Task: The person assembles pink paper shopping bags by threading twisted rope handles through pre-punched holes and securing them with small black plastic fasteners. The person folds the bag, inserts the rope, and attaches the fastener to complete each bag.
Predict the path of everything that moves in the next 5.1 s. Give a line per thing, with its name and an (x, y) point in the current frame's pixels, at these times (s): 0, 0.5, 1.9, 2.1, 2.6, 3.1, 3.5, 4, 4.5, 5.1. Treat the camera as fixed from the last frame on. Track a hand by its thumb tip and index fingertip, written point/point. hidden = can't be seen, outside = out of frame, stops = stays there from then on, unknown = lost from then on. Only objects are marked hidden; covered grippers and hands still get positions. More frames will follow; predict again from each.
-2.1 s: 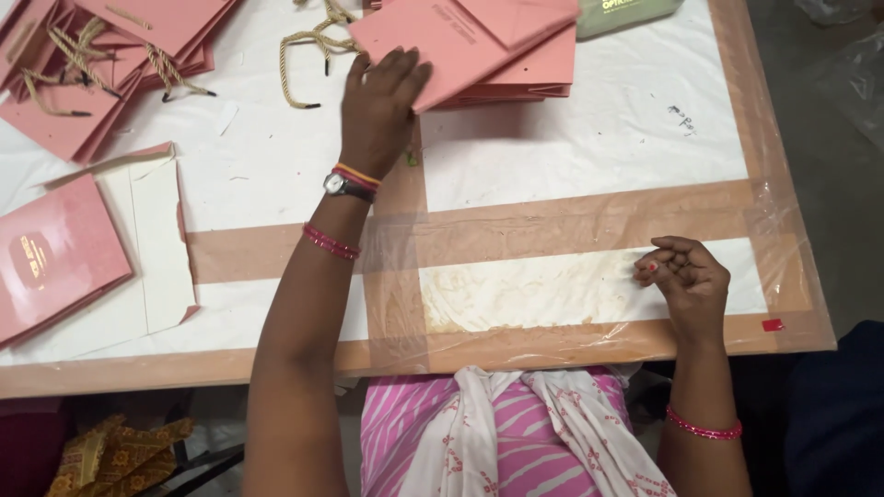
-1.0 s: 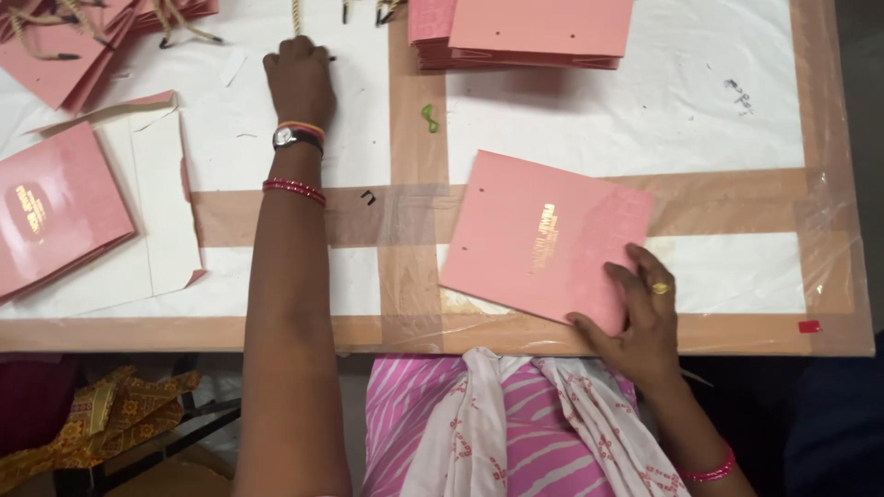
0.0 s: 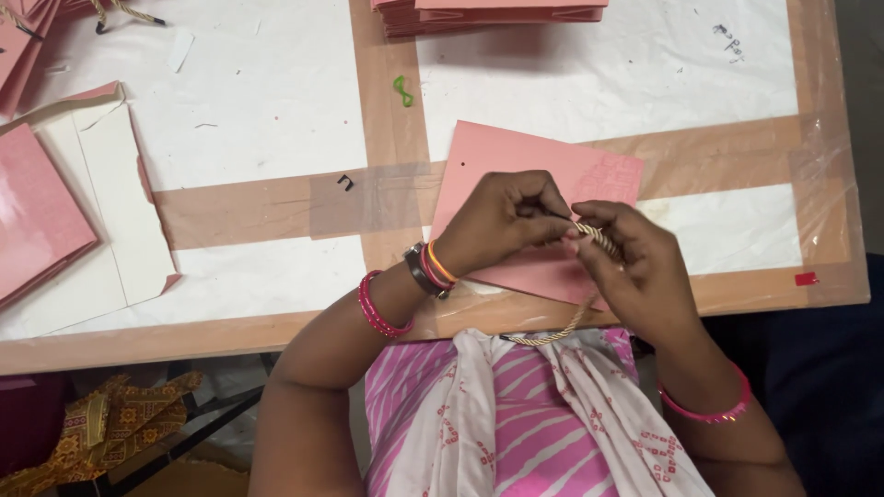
pink paper bag with gold lettering: (536, 186) (536, 186) (667, 196) (689, 209) (699, 187) (682, 186) (666, 184) (675, 184) (659, 167) (655, 201)
twisted gold rope handle: (587, 297) (765, 243) (627, 268) (645, 281) (665, 306) (662, 294) (648, 297) (630, 300) (613, 303) (585, 353)
left hand: (565, 225)/(560, 221) (437, 124)/(438, 124) (572, 242)/(585, 223) (585, 250)/(597, 231) (588, 272)/(609, 255) (587, 275)/(610, 248) (568, 267)/(592, 241) (572, 269)/(596, 243) (574, 250)/(582, 232) (610, 254)/(607, 246)
right hand: (581, 243)/(576, 211) (741, 198)/(746, 182) (598, 239)/(608, 239) (609, 246)/(617, 249) (619, 260)/(616, 268) (606, 266)/(595, 282) (598, 254)/(599, 255) (600, 250)/(601, 244) (591, 247)/(604, 227) (619, 290)/(627, 248)

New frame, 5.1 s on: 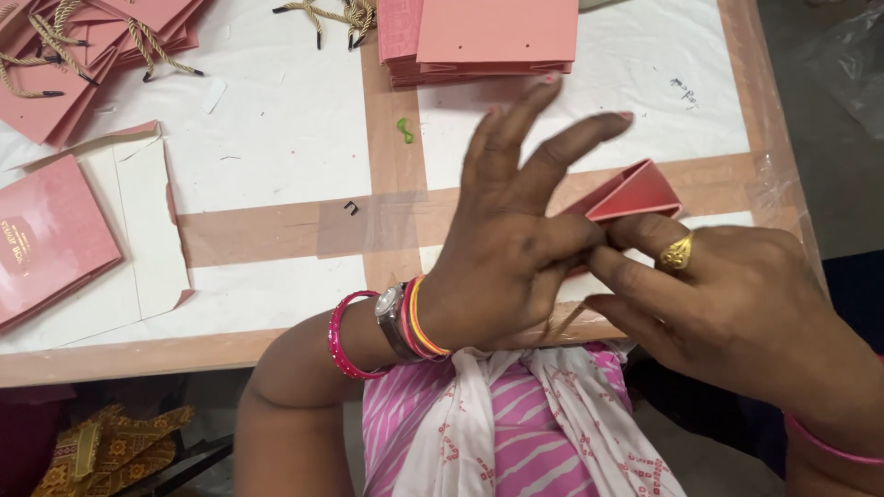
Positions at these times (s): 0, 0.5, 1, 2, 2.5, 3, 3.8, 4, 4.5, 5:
pink paper bag with gold lettering: (622, 200) (629, 202) (610, 274) (562, 221) (583, 215) (582, 216) (587, 213) (587, 211) (588, 210) (597, 211)
twisted gold rope handle: (569, 318) (584, 307) (612, 209) (566, 192) (583, 180) (592, 176) (609, 177) (612, 178) (618, 181) (600, 183)
left hand: (593, 257)/(590, 251) (604, 254)/(608, 250) (532, 156)/(533, 142) (491, 223)/(476, 223) (509, 237)/(520, 215) (517, 233)/(517, 225) (538, 255)/(537, 239) (540, 256)/(539, 238) (535, 255)/(533, 232) (536, 248)/(536, 228)
right hand: (604, 294)/(607, 254) (616, 288)/(623, 271) (651, 287)/(655, 262) (627, 248)/(631, 222) (618, 274)/(605, 252) (584, 265)/(586, 256) (557, 247)/(564, 242) (562, 243)/(570, 241) (558, 267)/(565, 251) (548, 248)/(557, 252)

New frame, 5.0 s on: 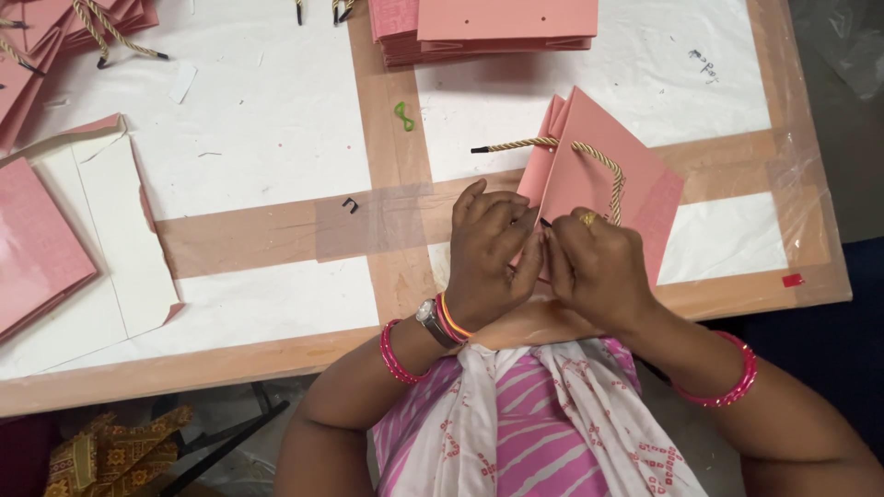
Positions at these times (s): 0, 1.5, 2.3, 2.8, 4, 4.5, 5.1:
pink paper bag with gold lettering: (602, 193) (610, 226) (608, 240) (621, 241) (573, 284) (594, 269) (595, 256)
twisted gold rope handle: (605, 162) (608, 172) (552, 186) (596, 171) (534, 263) (557, 225) (568, 170)
left hand: (536, 235)/(536, 214) (525, 242)/(531, 229) (506, 225)/(512, 218) (453, 171)/(461, 160) (483, 176)/(501, 169) (489, 207)/(504, 180) (486, 198)/(502, 193)
right hand: (549, 234)/(559, 238) (554, 239)/(563, 204) (564, 278)/(537, 254) (583, 272)/(570, 238) (553, 233)/(538, 211) (574, 216)/(575, 187) (527, 255)/(517, 220)

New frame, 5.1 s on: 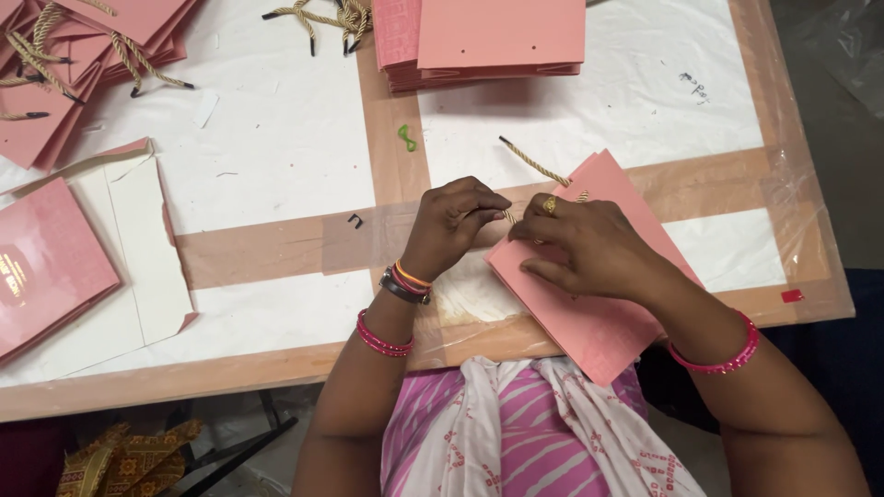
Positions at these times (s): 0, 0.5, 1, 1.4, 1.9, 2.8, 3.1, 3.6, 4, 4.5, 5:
pink paper bag with gold lettering: (597, 269) (572, 264) (587, 234) (573, 234) (563, 221) (563, 221) (575, 220) (591, 263) (626, 267) (642, 252) (633, 266)
twisted gold rope handle: (566, 186) (526, 204) (514, 185) (457, 168) (457, 160) (457, 160) (457, 160) (550, 136) (556, 162) (550, 164) (548, 175)
twisted gold rope handle: hidden hidden hidden hidden (334, 28) (608, 334) (624, 330) (612, 335) (612, 358) stops
left hand: (489, 214)/(505, 209) (457, 181)/(459, 162) (506, 214)/(501, 188) (339, 145)/(326, 122) (346, 57)/(332, 40) (594, 330)/(595, 314) (529, 153)/(518, 121) (560, 229)/(559, 183) (581, 244)/(584, 216) (590, 250)/(596, 228) (584, 252)/(602, 219)
right hand: (530, 267)/(519, 234) (555, 257)/(549, 202) (660, 257)/(706, 212) (602, 340)/(612, 296) (556, 333)/(587, 274) (612, 336)/(599, 326) (681, 246)/(682, 238) (609, 231)/(609, 226) (609, 237)/(613, 244) (611, 240)/(616, 244) (600, 243)/(596, 249)

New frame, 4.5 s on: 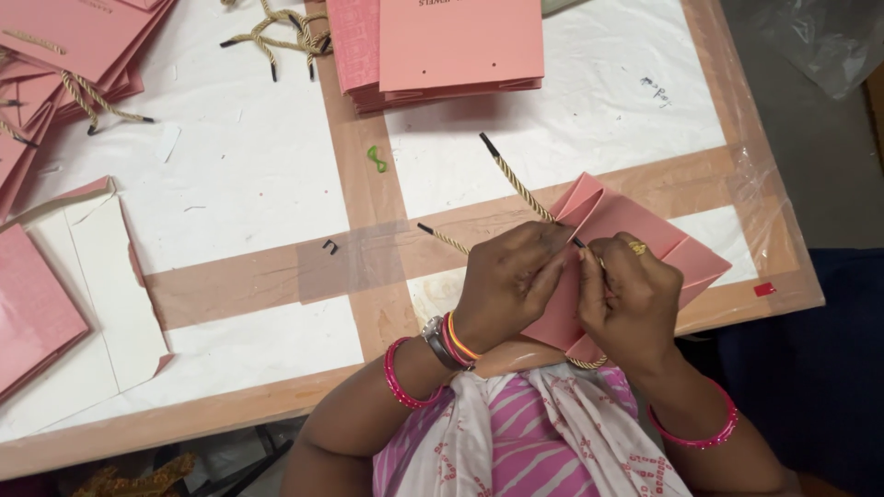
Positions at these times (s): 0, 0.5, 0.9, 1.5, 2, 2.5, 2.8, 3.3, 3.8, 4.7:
pink paper bag with gold lettering: (619, 255) (612, 270) (595, 280) (575, 291) (581, 310) (585, 280) (603, 275) (609, 266) (608, 275) (621, 260)
twisted gold rope handle: (517, 182) (518, 191) (519, 196) (541, 201) (500, 299) (551, 171) (551, 171) (551, 171) (551, 171) (541, 166)
twisted gold rope handle: (590, 363) (596, 362) (613, 354) (592, 337) (586, 323) (558, 293) (590, 246) (593, 244) (590, 247) (583, 242)
left hand: (566, 260)/(571, 237) (562, 261)/(576, 228) (540, 243)/(566, 231) (538, 245)/(551, 238) (506, 206)/(510, 201) (497, 210)/(493, 193) (519, 270)/(518, 239) (520, 268)/(512, 256) (529, 289)/(527, 271) (532, 280)/(535, 268)
right hand: (586, 248)/(591, 252) (578, 249)/(574, 255) (577, 246)/(574, 244) (565, 272)/(549, 234) (585, 283)/(577, 259) (567, 280)/(547, 244) (552, 308)/(548, 300) (554, 280)/(556, 273) (545, 286)/(548, 281) (550, 286)/(557, 289)

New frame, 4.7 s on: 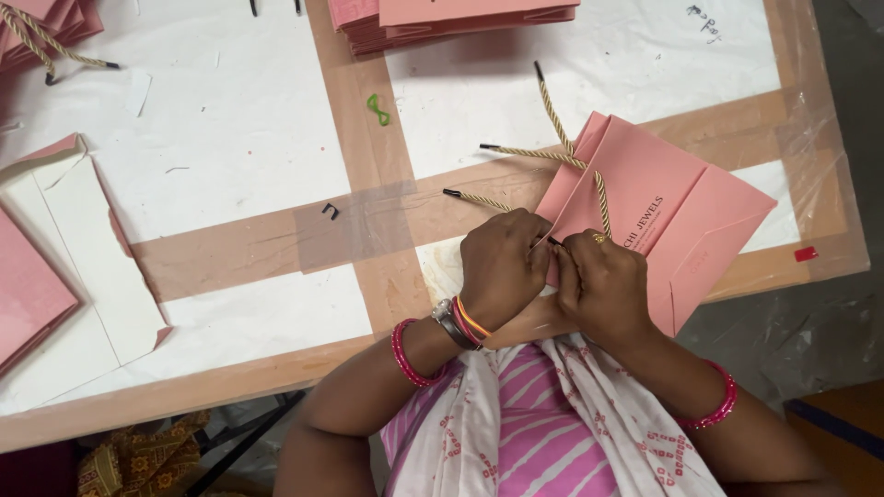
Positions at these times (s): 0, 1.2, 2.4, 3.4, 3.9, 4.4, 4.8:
pink paper bag with gold lettering: (646, 224) (657, 225) (633, 221) (634, 232) (599, 235) (599, 231) (639, 252)
twisted gold rope handle: (555, 117) (593, 119) (529, 137) (566, 115) (514, 134) (514, 134) (498, 147)
twisted gold rope handle: (602, 200) (624, 210) (592, 180) (602, 179) (532, 205) (532, 205) (551, 200)
left hand: (542, 243)/(546, 230) (556, 257)/(566, 238) (535, 244)/(537, 233) (437, 165)/(437, 156) (500, 205)/(507, 155) (502, 176)/(517, 114) (497, 285)/(506, 163)
right hand: (563, 249)/(570, 253) (571, 259)/(580, 265) (570, 243)/(577, 232) (579, 275)/(562, 238) (545, 276)/(597, 193) (589, 349)/(600, 250) (725, 280)/(719, 277)

